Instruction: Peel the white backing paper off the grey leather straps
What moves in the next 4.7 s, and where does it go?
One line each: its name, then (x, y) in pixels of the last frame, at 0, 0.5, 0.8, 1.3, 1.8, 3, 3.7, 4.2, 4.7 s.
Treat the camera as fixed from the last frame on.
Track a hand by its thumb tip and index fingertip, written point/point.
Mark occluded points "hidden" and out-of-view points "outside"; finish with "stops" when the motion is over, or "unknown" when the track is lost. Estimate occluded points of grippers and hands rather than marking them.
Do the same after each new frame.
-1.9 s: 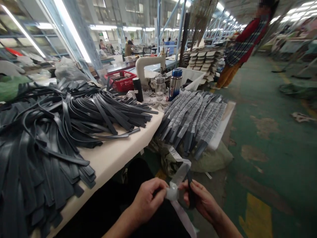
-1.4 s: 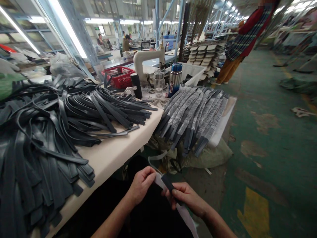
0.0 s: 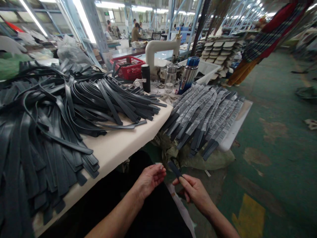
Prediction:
grey leather strap: (177, 173) (172, 180) (173, 178) (177, 173) (176, 173) (176, 176) (176, 178) (187, 194) (179, 191)
translucent white backing strip: (161, 169) (161, 166) (164, 168) (167, 162) (165, 162) (166, 166) (171, 171) (185, 192) (178, 188)
left hand: (161, 164)/(161, 167) (162, 165)/(164, 167) (170, 170)/(171, 173) (176, 170)/(179, 174) (170, 165)/(174, 168) (168, 167)/(172, 168) (171, 170)/(174, 172) (168, 159)/(171, 162) (179, 172)/(180, 170)
right hand: (177, 176)/(173, 182) (175, 184)/(175, 196) (174, 180)/(174, 193) (181, 176)/(178, 164) (179, 175)/(177, 162) (175, 179)/(170, 169) (177, 177)/(170, 173) (209, 226)/outside (206, 206)/(201, 210)

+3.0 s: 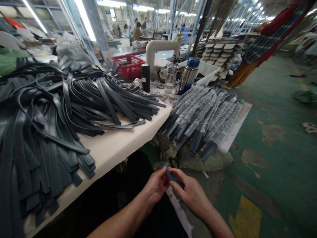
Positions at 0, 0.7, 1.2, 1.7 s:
grey leather strap: (173, 177) (173, 180) (185, 196) (176, 192)
translucent white backing strip: (163, 167) (168, 172) (183, 193) (175, 190)
left hand: (166, 168)/(170, 169) (168, 171)/(172, 173) (166, 160)/(168, 163) (177, 173)/(178, 171)
right hand: (172, 180)/(167, 171) (174, 178)/(167, 174) (206, 229)/outside (203, 209)/(198, 213)

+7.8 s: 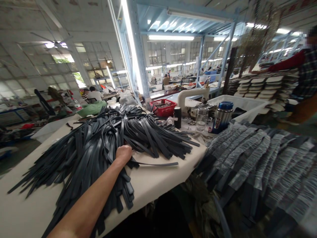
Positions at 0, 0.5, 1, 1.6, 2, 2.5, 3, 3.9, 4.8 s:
grey leather strap: hidden hidden (181, 199) (188, 186) (199, 173) (206, 170) (216, 150) (179, 198) outside
translucent white backing strip: (133, 153) (132, 161) (125, 195) (173, 212) (192, 221) (201, 217) (196, 222) outside outside
left hand: (133, 150)/(130, 152) (127, 173)/(126, 177) (131, 217)/(130, 227) outside outside outside outside outside (201, 221)/(205, 226)

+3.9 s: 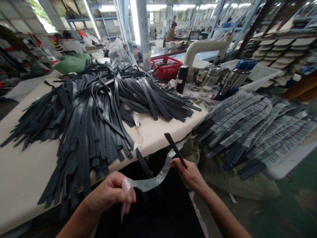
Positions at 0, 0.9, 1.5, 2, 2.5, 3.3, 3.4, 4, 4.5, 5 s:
grey leather strap: (177, 152) (236, 196) (221, 184) (201, 200) (197, 199) (209, 190) (214, 196) (206, 181) (226, 202) (217, 203)
translucent white backing strip: (151, 182) (195, 178) (196, 177) (190, 166) (193, 167) (192, 169) (195, 175) (199, 174) (207, 184) (207, 190)
left hand: (130, 196)/(131, 205) (194, 167)/(196, 170) (199, 173)/(199, 178) (190, 162)/(190, 166) (198, 170)/(198, 174) (198, 171)/(199, 175) (198, 171)/(199, 175) (207, 180)/(208, 184) (194, 169)/(197, 173) (198, 177)/(200, 180)
right hand: (176, 159)/(172, 164) (213, 202)/(200, 205) (207, 188)/(199, 196) (192, 217)/(200, 236) (193, 215)/outside (218, 198)/(216, 181) (226, 208)/(222, 187) (214, 189)/(209, 174) unknown

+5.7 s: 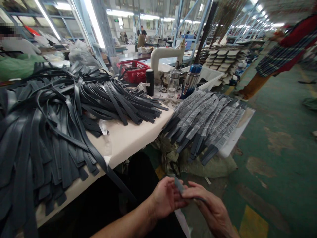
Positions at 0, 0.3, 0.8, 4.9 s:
grey leather strap: (182, 190) (184, 200) (180, 188) hidden
translucent white backing strip: (179, 185) (181, 196) (180, 178) hidden
grey leather strap: (111, 174) (111, 174) (111, 174) (117, 164)
left hand: (174, 178)/(181, 182) (167, 163)/(168, 164) (186, 183)/(188, 183) unknown

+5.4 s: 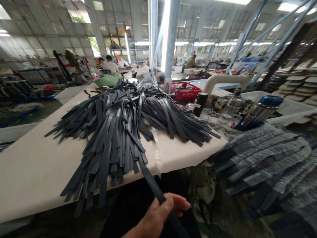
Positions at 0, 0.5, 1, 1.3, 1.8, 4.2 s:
grey leather strap: (156, 190) (199, 207) (155, 170) (166, 187) (182, 183) outside
translucent white backing strip: (158, 153) (158, 153) (159, 158) (170, 164) (178, 174) outside
left hand: (171, 197)/(183, 201) (156, 184)/(168, 189) (153, 177)/(164, 181) (174, 196)/(180, 194) (173, 180)/(184, 181) outside

